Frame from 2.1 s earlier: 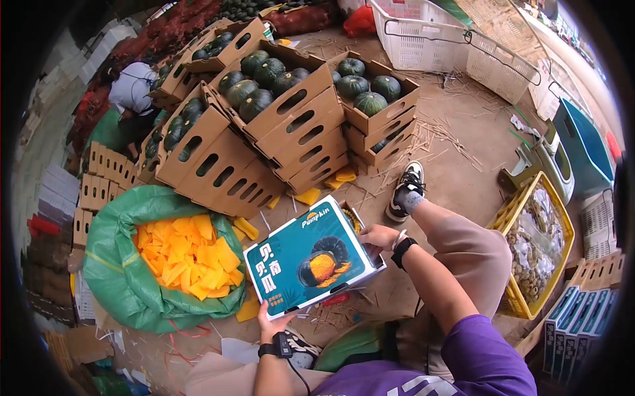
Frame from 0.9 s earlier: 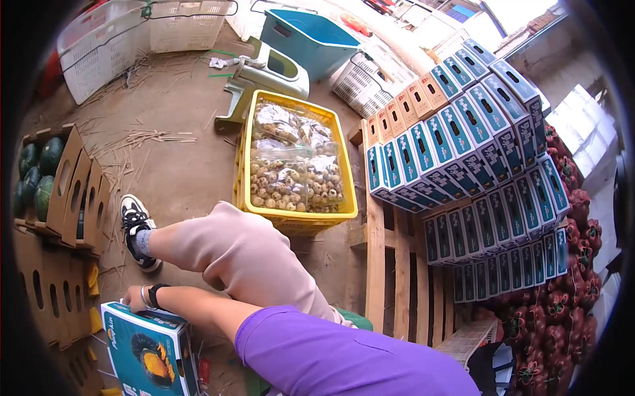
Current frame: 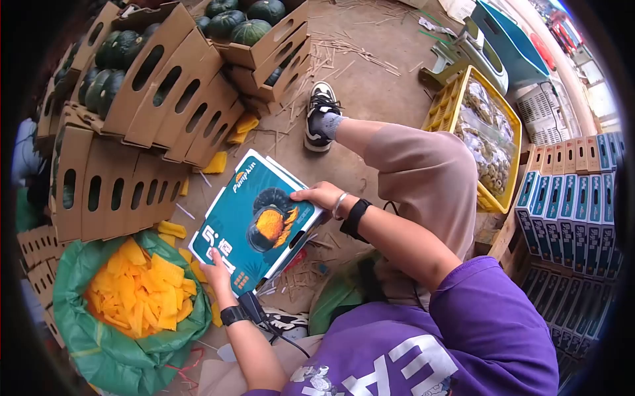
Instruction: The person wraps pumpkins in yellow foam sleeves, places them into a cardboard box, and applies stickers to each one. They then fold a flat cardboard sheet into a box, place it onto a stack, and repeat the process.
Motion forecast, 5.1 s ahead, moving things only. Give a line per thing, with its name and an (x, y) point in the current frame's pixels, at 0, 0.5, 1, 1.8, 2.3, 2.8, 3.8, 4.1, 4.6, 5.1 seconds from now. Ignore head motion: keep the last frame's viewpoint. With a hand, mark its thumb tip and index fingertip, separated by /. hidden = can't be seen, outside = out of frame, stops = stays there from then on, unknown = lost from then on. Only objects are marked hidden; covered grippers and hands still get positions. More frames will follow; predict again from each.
teal printed pumpkin box: (255, 222) (253, 225) (234, 240) (242, 236) (250, 230) (252, 220) (534, 269) (526, 265) (537, 265) (537, 265)
left hand: (213, 248)/(205, 255) (215, 248)/(210, 255) (213, 252)/(207, 265) (214, 253)/(207, 266) (223, 262)/(233, 258) (218, 264)/(227, 255) (534, 244)/(528, 242) (508, 224)/(501, 222) (363, 182)/(368, 180) (305, 193)/(314, 192)
right hand: (293, 197)/(303, 205) (303, 197)/(302, 203) (300, 203)/(302, 205) (289, 188)/(288, 172) (296, 177)/(289, 176) (297, 179)/(292, 165) (542, 291)/(539, 285) (534, 289)/(531, 284) (503, 303)/(496, 299) (503, 280)/(503, 279)

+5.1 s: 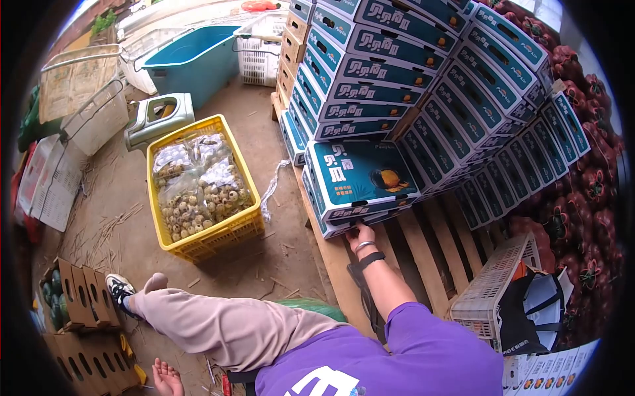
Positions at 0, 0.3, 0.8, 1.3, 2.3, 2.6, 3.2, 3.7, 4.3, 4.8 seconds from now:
left hand: (150, 363)/(153, 358) (155, 362)/(158, 357) (159, 370)/(162, 365) (175, 385)/(177, 381) unknown
right hand: (358, 219)/(358, 217) (359, 212)/(359, 205) (362, 206)/(356, 200) (225, 282)/(229, 283) outside unknown

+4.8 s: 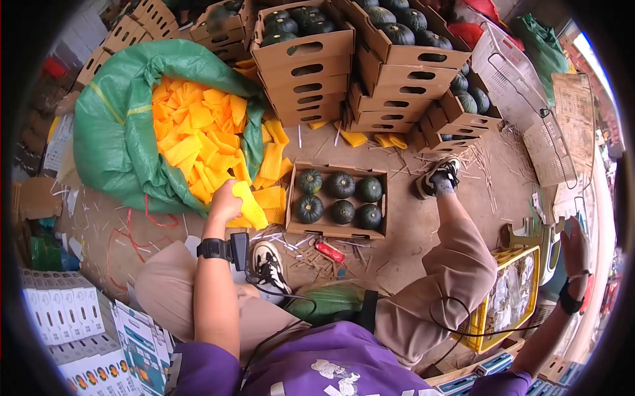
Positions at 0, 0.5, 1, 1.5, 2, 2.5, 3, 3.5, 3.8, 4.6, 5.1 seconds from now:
dark green pumpkin: (309, 208) (309, 208) (309, 208) (299, 216) (307, 222) (323, 231) (308, 206) stops
mottled green pumpkin: (310, 181) (310, 181) (310, 181) (310, 181) (310, 181) (310, 181) (310, 181) (310, 181) (310, 181) (313, 181) (319, 234)
yellow foam net sleeve: (248, 206) (337, 295) (314, 236) (286, 204) (310, 225) (329, 229) (308, 205) stops
yellow foam net sleeve: hidden (267, 197) (267, 197) (267, 197) (267, 197) (267, 197) (270, 195) (322, 243) (340, 236) (268, 198) (310, 221)
left hand: (242, 199)/(238, 184) (365, 275)/(356, 274) (313, 229)/(315, 225) (298, 212)/(295, 200) (312, 220)/(300, 205) (333, 240)/(328, 204) (285, 202)/(283, 183) (314, 232)/(312, 215) (326, 252)/(322, 244) (282, 205)/(278, 190) (314, 232)/(317, 212)
right hand: (571, 238)/(576, 223) (361, 290)/(360, 273) (325, 234)/(325, 225) (305, 224)/(304, 194) (326, 219)/(329, 203) (338, 206)/(321, 206) (331, 210)/(329, 208) (323, 228)/(323, 208) (349, 219)/(343, 216) (311, 177)/(311, 176) (327, 216)/(318, 213)

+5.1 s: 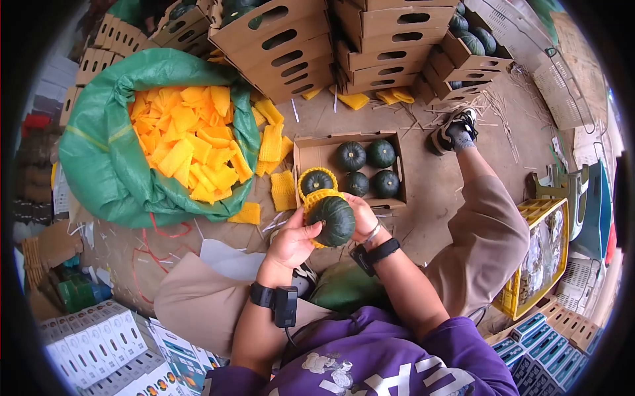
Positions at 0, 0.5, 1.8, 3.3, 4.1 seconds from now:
mottled green pumpkin: (330, 220) (333, 211) (314, 158) stops
dark green pumpkin: (355, 184) (355, 184) (355, 184) (328, 203) (347, 221)
yellow foam net sleeve: (317, 206) (337, 209) (314, 158) stops
yellow foam net sleeve: (271, 143) (271, 143) (272, 158) (321, 182) (348, 222)
left hand: (321, 222)/(322, 197) (342, 227)/(328, 188) (269, 153)/(266, 134) (336, 207)/(326, 179) (359, 231)/(338, 194)
right hand: (336, 198)/(326, 196) (348, 185)/(325, 189) (321, 181)/(325, 151) (329, 220)/(331, 182) (361, 196)/(341, 200)

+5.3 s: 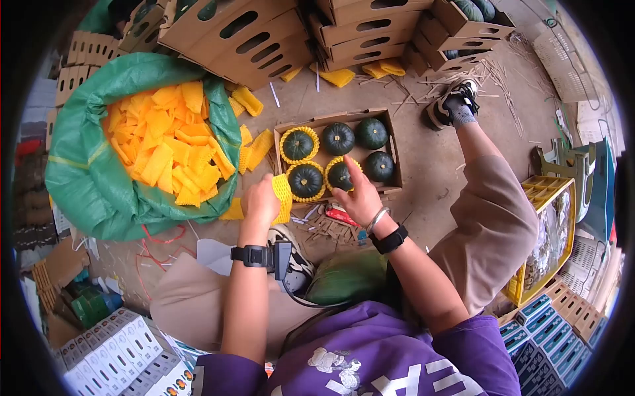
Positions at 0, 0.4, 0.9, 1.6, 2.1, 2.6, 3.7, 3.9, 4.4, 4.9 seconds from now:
dark green pumpkin: (337, 139) (337, 139) (337, 139) (317, 224) (322, 212) (344, 130) (337, 139) stops
dark green pumpkin: (378, 166) (378, 166) (378, 166) (378, 166) (378, 166) (378, 166) (378, 166) (378, 166) (383, 163) (340, 209)
yellow foam net sleeve: (280, 197) (346, 224) (302, 206) (299, 199) (323, 214) (347, 129) (337, 139) stops
yellow foam net sleeve: (259, 149) (259, 149) (259, 149) (259, 149) (259, 149) (259, 149) (321, 253) (329, 231) (316, 200) (336, 195)
left hand: (274, 193)/(272, 177) (329, 247)/(324, 239) (306, 198)/(304, 193) (297, 238)/(303, 198) (321, 221)/(302, 189) (353, 142)/(350, 117) (330, 238)/(327, 231) (335, 233)/(332, 223) (316, 197)/(316, 192) (335, 225)/(342, 183)
right hand: (337, 193)/(342, 165) (347, 208)/(338, 208) (329, 172)/(333, 160) (326, 197)/(309, 189) (349, 185)/(325, 182) (338, 184)/(338, 166) (337, 243)/(337, 235) (354, 229)/(347, 223) (374, 168)/(372, 159) (365, 194)/(357, 174)

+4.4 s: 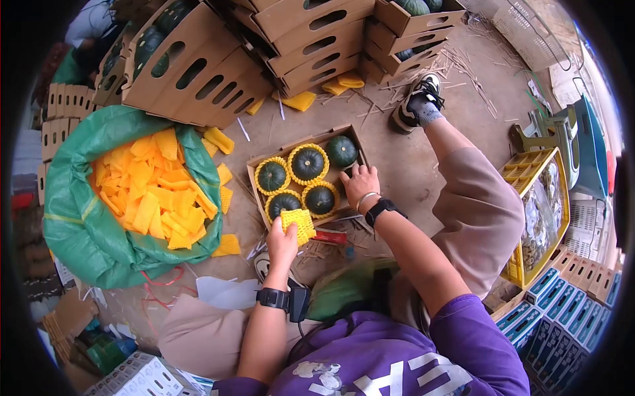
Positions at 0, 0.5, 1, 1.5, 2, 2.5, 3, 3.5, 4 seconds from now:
dark green pumpkin: (356, 178) (313, 236) (306, 245) (352, 176) (349, 184) stops
yellow foam net sleeve: (298, 226) (308, 223) (309, 244) (356, 178) (350, 183) stops
green sack of foam sleeves: (134, 196) (134, 196) (134, 196) (134, 196) (134, 196) (119, 196) (110, 199) (101, 206) (111, 214)
left hand: (295, 225)/(294, 219) (303, 255)/(308, 212) (307, 263)/(292, 229) (367, 187)/(347, 160) (258, 181)/(251, 166) (201, 201)/(183, 183) (157, 197)/(157, 188) (124, 175)/(111, 181) (154, 187)/(154, 190)
right hand: (346, 186)/(343, 178) (330, 219)/(322, 199) (329, 228)/(310, 222) (376, 189)/(381, 178) (342, 186)/(341, 172) (323, 214)/(320, 197) (321, 223)/(319, 209) (320, 215)/(319, 202) (304, 211)/(303, 201)

